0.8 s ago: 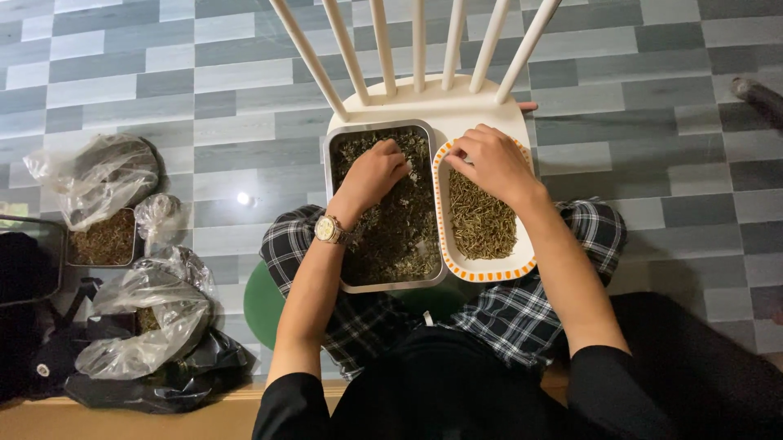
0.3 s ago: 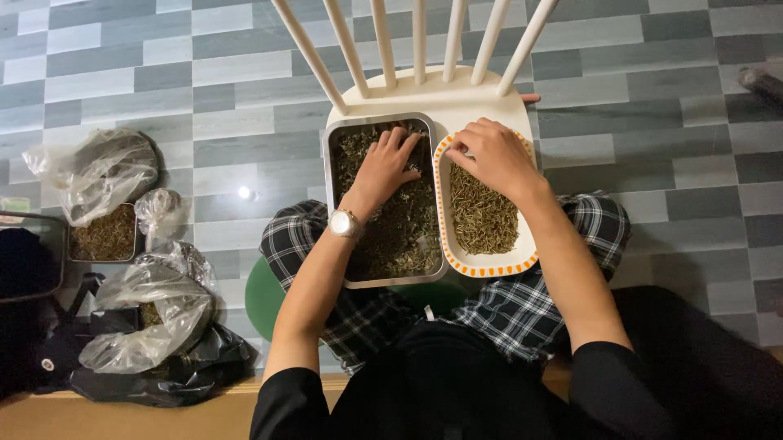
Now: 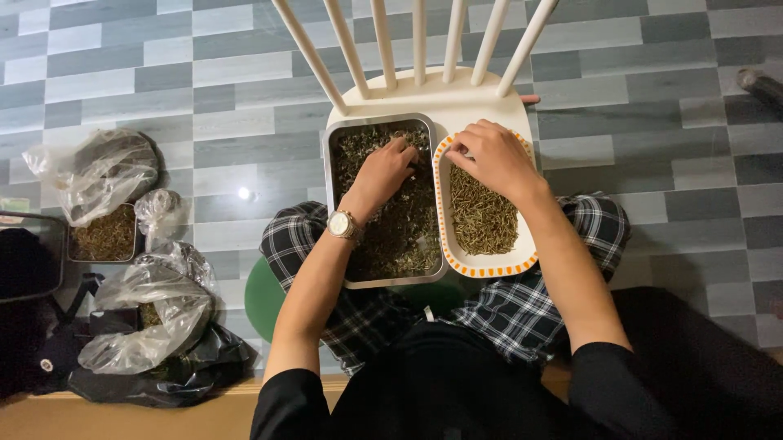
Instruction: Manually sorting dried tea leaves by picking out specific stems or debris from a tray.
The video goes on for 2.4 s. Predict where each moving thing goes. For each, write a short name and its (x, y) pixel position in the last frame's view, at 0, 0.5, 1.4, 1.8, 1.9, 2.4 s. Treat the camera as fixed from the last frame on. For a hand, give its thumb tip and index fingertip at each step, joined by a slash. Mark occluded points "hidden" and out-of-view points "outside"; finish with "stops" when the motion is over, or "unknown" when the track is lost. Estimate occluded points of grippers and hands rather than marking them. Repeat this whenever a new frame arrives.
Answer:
left hand: (412, 173)/(410, 160) (405, 166)/(407, 160) (394, 180)/(383, 156) (394, 191)/(393, 157) (390, 176)/(396, 153) (367, 267)/(387, 195)

